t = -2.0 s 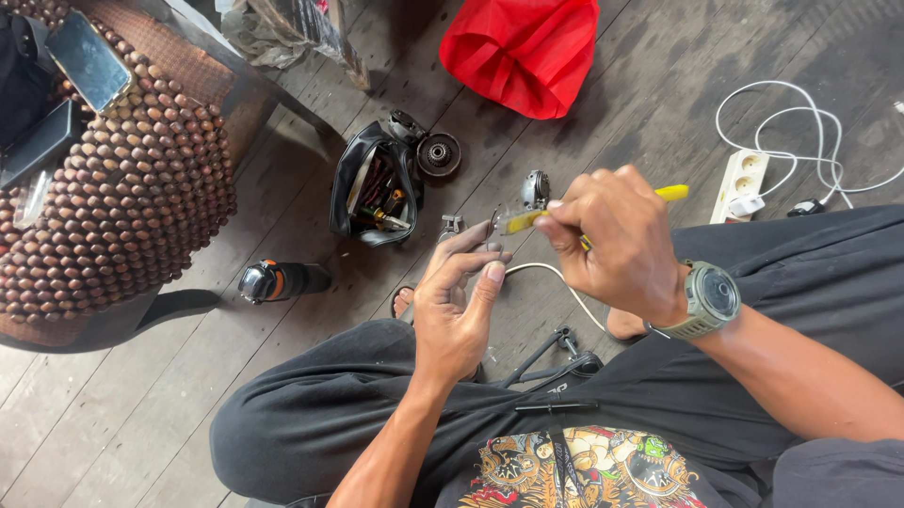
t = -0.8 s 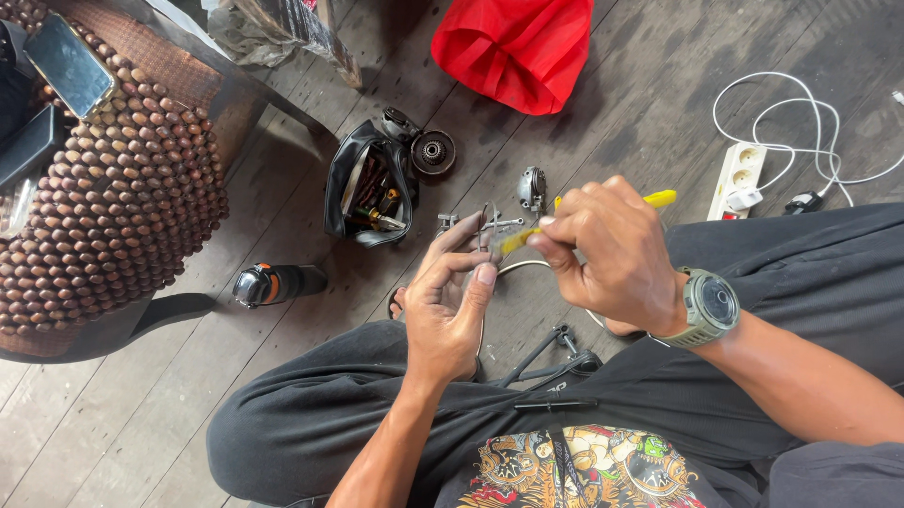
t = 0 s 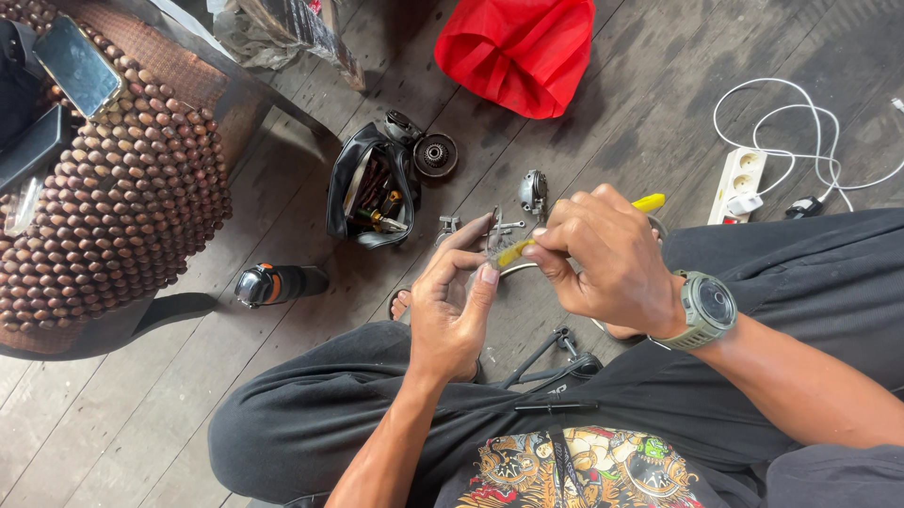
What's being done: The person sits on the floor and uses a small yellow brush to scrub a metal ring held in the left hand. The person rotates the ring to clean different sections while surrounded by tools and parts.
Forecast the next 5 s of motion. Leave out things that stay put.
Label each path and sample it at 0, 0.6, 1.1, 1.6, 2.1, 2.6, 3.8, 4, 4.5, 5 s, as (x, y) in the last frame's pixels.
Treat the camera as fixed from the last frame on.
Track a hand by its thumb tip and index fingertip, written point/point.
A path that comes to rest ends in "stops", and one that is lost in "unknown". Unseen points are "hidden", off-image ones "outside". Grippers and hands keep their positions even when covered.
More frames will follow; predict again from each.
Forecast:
yellow toothbrush: (516, 251) (532, 209) (533, 207) (528, 219) (543, 212) (533, 222) (530, 240) stops
metal ring: (492, 237) (502, 246) (483, 246) (479, 252) (487, 263) (488, 261) (494, 267) stops
left hand: (492, 266)/(498, 263) (475, 264)/(500, 274) (448, 263)/(483, 278) (434, 256)/(483, 282) (448, 263)/(483, 264) (452, 263)/(484, 241) (459, 264)/(481, 246) (460, 269)/(476, 248) (463, 273)/(477, 252) (459, 267)/(481, 248)
right hand: (525, 245)/(540, 244) (550, 201)/(562, 207) (554, 203)/(564, 206) (544, 210)/(554, 212) (552, 200)/(570, 205) (546, 203)/(568, 219) (542, 223)/(571, 237) (539, 231)/(570, 246) (541, 229)/(570, 242) (543, 224)/(567, 237)

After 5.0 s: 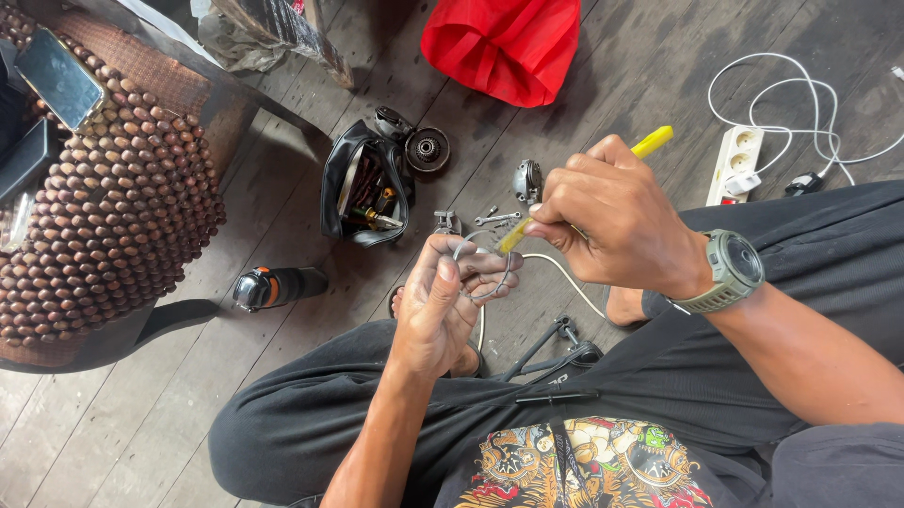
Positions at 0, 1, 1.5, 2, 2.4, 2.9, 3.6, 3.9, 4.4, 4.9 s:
yellow toothbrush: (516, 234) (509, 215) (487, 261) (487, 272) (495, 251) (493, 252) (488, 280) (491, 273) (487, 277) (500, 243)
left hand: (444, 263)/(467, 242) (473, 291)/(473, 214) (485, 289)/(497, 215) (487, 291)/(498, 217) (493, 296)/(504, 221) (492, 295)/(503, 222) (487, 298)/(494, 220) (490, 302)/(499, 222) (487, 303)/(492, 219) (484, 310)/(482, 215)
right hand: (526, 215)/(551, 228) (529, 219)/(532, 214) (505, 269)/(521, 282) (509, 278)/(533, 296) (514, 258)/(539, 279) (512, 263)/(536, 282) (508, 288)/(535, 306) (510, 282)/(537, 303) (507, 289)/(535, 303) (517, 253)/(536, 271)

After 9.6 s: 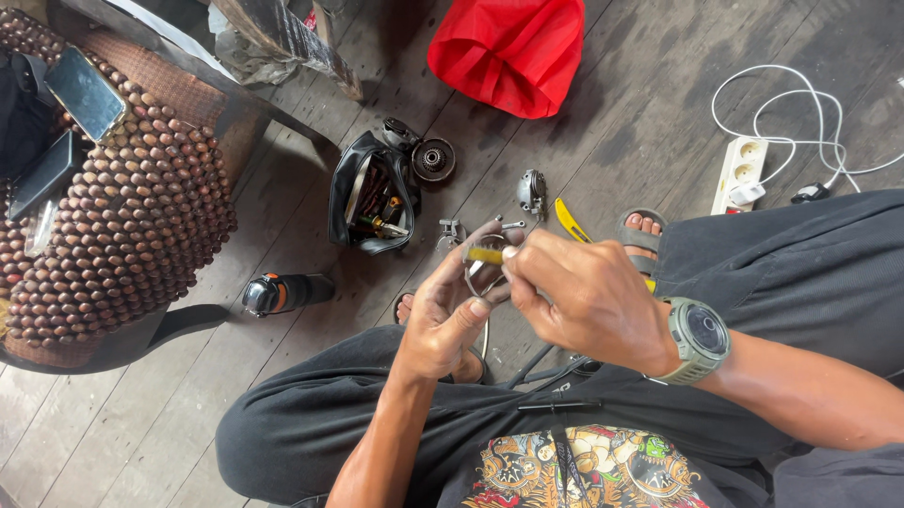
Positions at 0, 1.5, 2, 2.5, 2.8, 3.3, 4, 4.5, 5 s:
yellow toothbrush: (489, 255) (493, 243) (496, 246) (493, 249) (496, 262) (479, 279) (477, 284) (480, 281) (479, 270)
metal ring: (489, 267) (461, 270) (462, 270) (458, 270) (458, 268) (444, 275) (442, 280) (446, 279) (452, 276)
left hand: (490, 302)/(493, 225) (424, 265)/(476, 225) (423, 267)/(477, 222) (423, 267)/(476, 223) (422, 266)/(473, 224) (399, 259)/(467, 240) (394, 261)/(468, 249) (401, 260)/(469, 251) (434, 267)/(460, 229)
right hand: (506, 268)/(526, 288) (520, 246)/(520, 243) (521, 245)/(536, 260) (517, 243)/(537, 263) (521, 254)/(543, 274) (506, 276)/(518, 289) (501, 286)/(520, 297) (502, 282)/(520, 293) (502, 275)/(513, 281)

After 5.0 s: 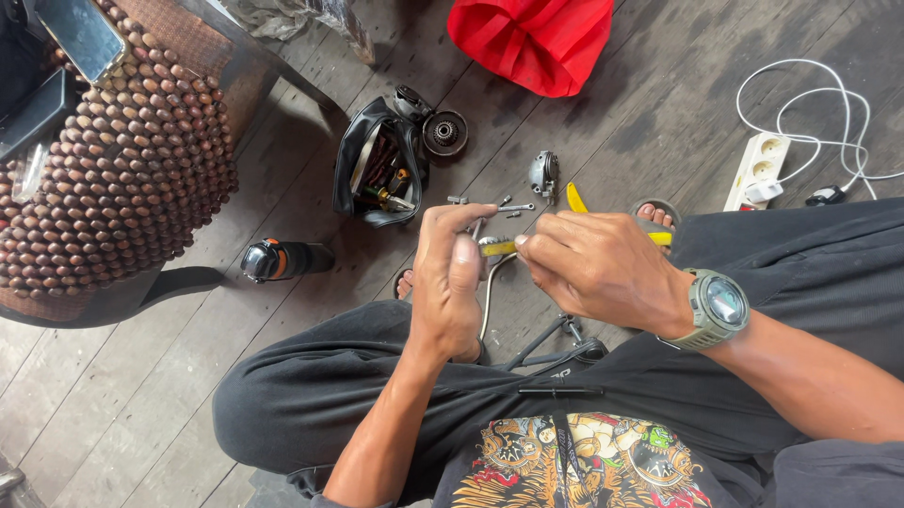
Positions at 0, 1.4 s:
metal ring: (477, 251) (495, 262)
left hand: (461, 241)/(488, 203) (544, 284)/(428, 192)
right hand: (526, 255)/(537, 262) (507, 279)/(539, 281)

